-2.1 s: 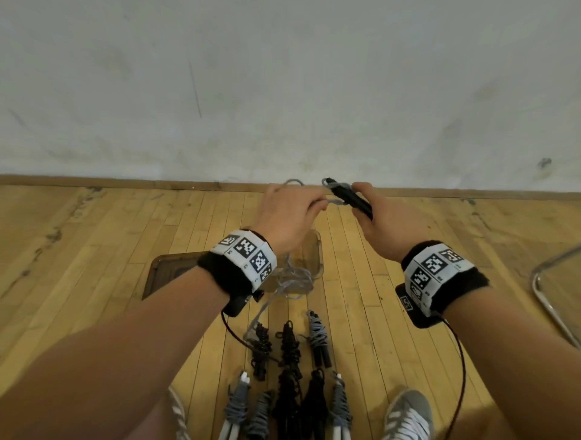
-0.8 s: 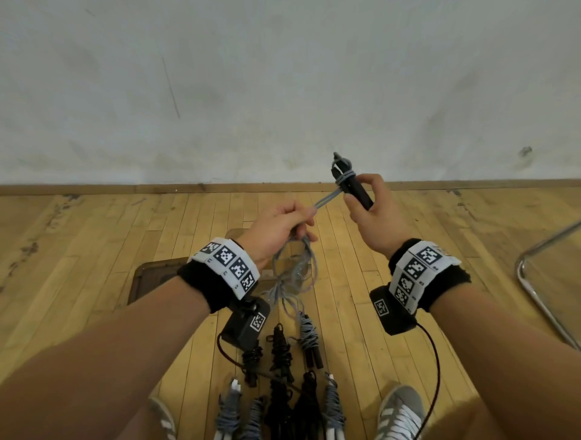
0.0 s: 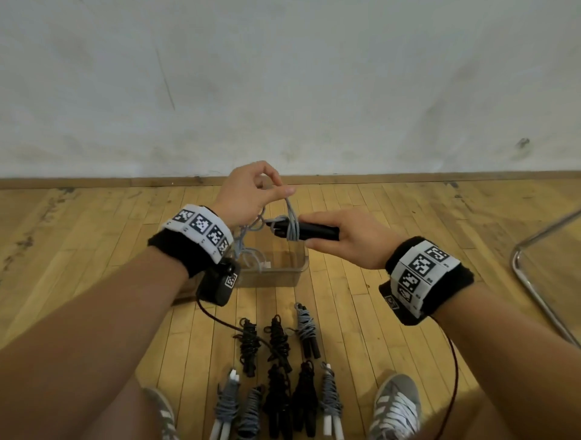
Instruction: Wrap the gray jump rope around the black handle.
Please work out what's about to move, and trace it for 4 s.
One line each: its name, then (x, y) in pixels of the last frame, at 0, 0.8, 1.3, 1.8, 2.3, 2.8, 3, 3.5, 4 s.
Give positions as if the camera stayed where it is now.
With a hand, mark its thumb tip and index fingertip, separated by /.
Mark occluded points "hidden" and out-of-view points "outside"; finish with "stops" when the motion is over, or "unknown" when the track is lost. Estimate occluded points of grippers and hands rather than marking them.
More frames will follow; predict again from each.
gray jump rope with black handles: (303, 230) (306, 200) (329, 187) (311, 187) (309, 186) (316, 181) (314, 181) (301, 188) (313, 186)
left hand: (294, 184)/(280, 188) (293, 198)/(306, 193) (304, 194)/(309, 196) (311, 171)/(306, 202) (300, 171)/(304, 190) (300, 190)/(299, 190) (299, 183)/(306, 197) (296, 168)/(302, 185) (303, 178)/(308, 188)
right hand: (306, 237)/(293, 216) (308, 215)/(297, 217) (326, 194)/(327, 175) (311, 197)/(311, 170) (306, 204)/(305, 192) (322, 196)/(323, 165) (322, 195)/(323, 162) (298, 215)/(312, 167) (314, 205)/(313, 175)

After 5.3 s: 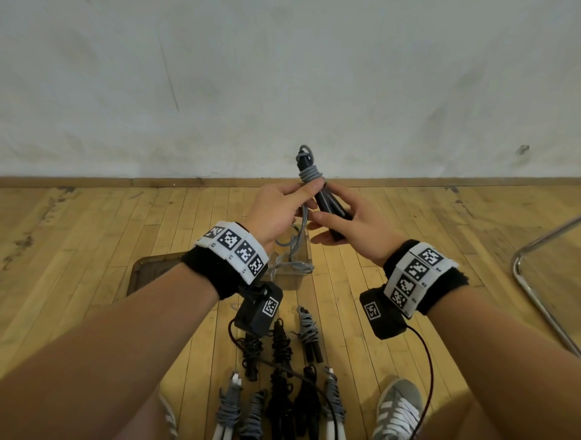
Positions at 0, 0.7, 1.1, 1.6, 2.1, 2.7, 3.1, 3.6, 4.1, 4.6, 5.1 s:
gray jump rope with black handles: (322, 191) (334, 183) (337, 184) (335, 183) (340, 182) (316, 177) (314, 183) (311, 188) (327, 177) (309, 177) (309, 182)
left hand: (319, 182)/(323, 196) (305, 206)/(326, 204) (325, 194)/(331, 208) (328, 216)/(331, 202) (304, 209)/(319, 191) (305, 164)/(308, 182) (303, 173)/(306, 191) (303, 168)/(306, 187) (311, 188)/(316, 189) (303, 168)/(310, 181) (304, 171)/(310, 183)
right hand: (314, 215)/(318, 183) (328, 206)/(335, 171) (330, 204)/(340, 169) (331, 208)/(337, 173) (335, 203)/(349, 165) (324, 203)/(326, 158) (326, 207)/(324, 168) (306, 209)/(309, 193) (326, 201)/(332, 164) (323, 197)/(322, 162) (318, 200)/(326, 168)

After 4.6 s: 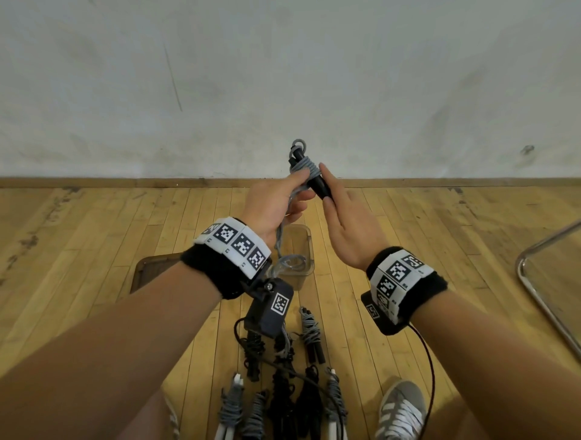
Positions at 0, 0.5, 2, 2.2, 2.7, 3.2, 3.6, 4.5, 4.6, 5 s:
gray jump rope with black handles: (311, 177) (312, 182) (316, 191) (317, 195) (333, 176) (335, 179) (318, 178) (325, 180) (331, 175) (347, 168)
left hand: (305, 168)/(312, 181) (306, 171)/(312, 184) (312, 170)/(310, 188) (314, 174)/(313, 189) (316, 181)/(324, 196) (314, 191)/(322, 192) (317, 187)/(320, 194) (326, 197)/(320, 197) (324, 203)/(321, 201) (312, 187)/(323, 185)
right hand: (325, 197)/(324, 162) (320, 200)/(328, 169) (317, 208)/(320, 172) (307, 216)/(323, 174) (332, 197)/(339, 164) (338, 199)/(345, 165) (331, 197)/(329, 169) (321, 199)/(332, 169) (324, 196)/(337, 166) (342, 192)/(359, 163)

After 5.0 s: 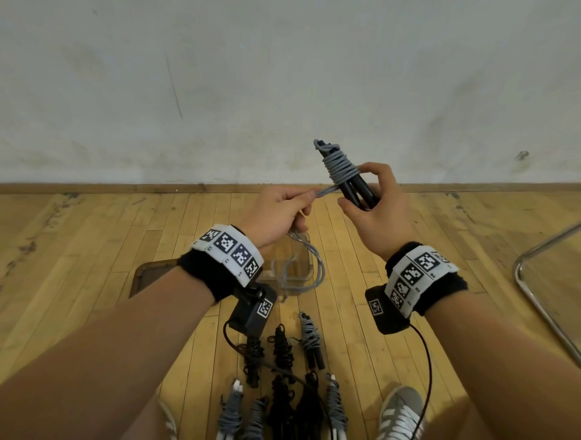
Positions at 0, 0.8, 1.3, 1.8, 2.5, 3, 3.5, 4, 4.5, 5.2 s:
gray jump rope with black handles: (345, 175) (318, 188) (325, 184) (342, 175) (315, 182) (318, 182) (331, 177) (311, 176) (316, 186) (328, 178)
left hand: (312, 193)/(322, 191) (315, 175)/(307, 205) (317, 195)/(318, 205) (317, 193)/(319, 199) (314, 181)/(319, 198) (313, 185)/(315, 196) (313, 193)/(318, 197) (313, 181)/(317, 193) (314, 183)/(322, 192) (314, 190)/(318, 202)
right hand: (341, 198)/(357, 170) (305, 209)/(323, 164) (322, 208)/(328, 171) (345, 200)/(352, 168) (321, 204)/(332, 166) (320, 205)/(320, 182) (340, 198)/(344, 166) (336, 195)/(327, 173) (313, 211)/(316, 187) (331, 199)/(338, 170)

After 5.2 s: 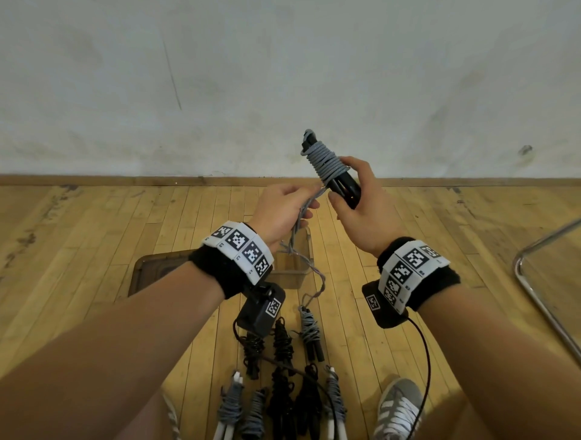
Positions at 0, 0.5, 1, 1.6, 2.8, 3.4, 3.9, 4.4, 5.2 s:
gray jump rope with black handles: (330, 170) (314, 175) (320, 171) (335, 172) (317, 177) (319, 183) (314, 182) (320, 180) (332, 168)
left hand: (316, 182)/(320, 194) (319, 172)/(320, 185) (314, 171)/(323, 188) (315, 187)/(321, 197) (316, 179)/(320, 197) (333, 192)/(316, 184) (324, 183)/(318, 192) (328, 188)/(329, 206) (328, 206)/(325, 207)
right hand: (333, 192)/(340, 161) (322, 200)/(327, 160) (323, 196)/(321, 179) (339, 196)/(349, 165) (325, 197)/(334, 165) (321, 205)/(339, 159) (322, 205)/(337, 162) (328, 209)/(334, 178) (335, 192)/(350, 160)

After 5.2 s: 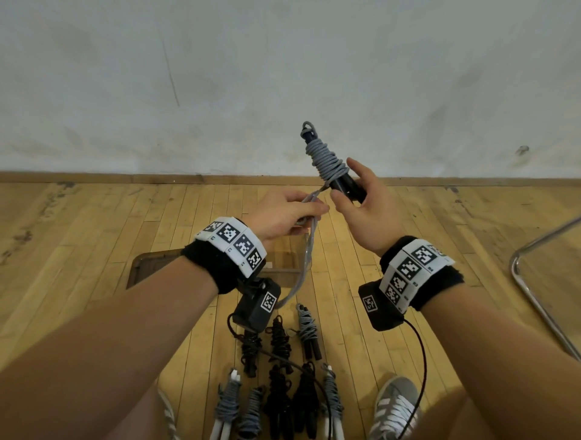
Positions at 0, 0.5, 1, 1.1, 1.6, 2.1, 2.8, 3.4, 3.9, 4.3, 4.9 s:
gray jump rope with black handles: (330, 166) (339, 169) (314, 170) (307, 169) (313, 170) (327, 168) (330, 171) (324, 174) (306, 177) (317, 177) (325, 178)
left hand: (326, 204)/(323, 205) (313, 218)/(327, 191) (321, 173)/(321, 196) (320, 170)/(318, 198) (316, 173)/(320, 190) (323, 195)/(317, 193) (300, 209)/(315, 177) (322, 176)/(324, 191) (310, 169)/(313, 192) (312, 174)/(317, 192) (318, 176)/(312, 197)
right hand: (333, 190)/(349, 158) (338, 197)/(358, 170) (329, 192)/(331, 176) (329, 191)/(327, 177) (326, 191)/(326, 172) (334, 188)/(343, 163) (336, 192)/(352, 157) (326, 202)/(343, 174) (322, 194)/(325, 171) (321, 200)/(342, 162) (326, 210)/(341, 174)

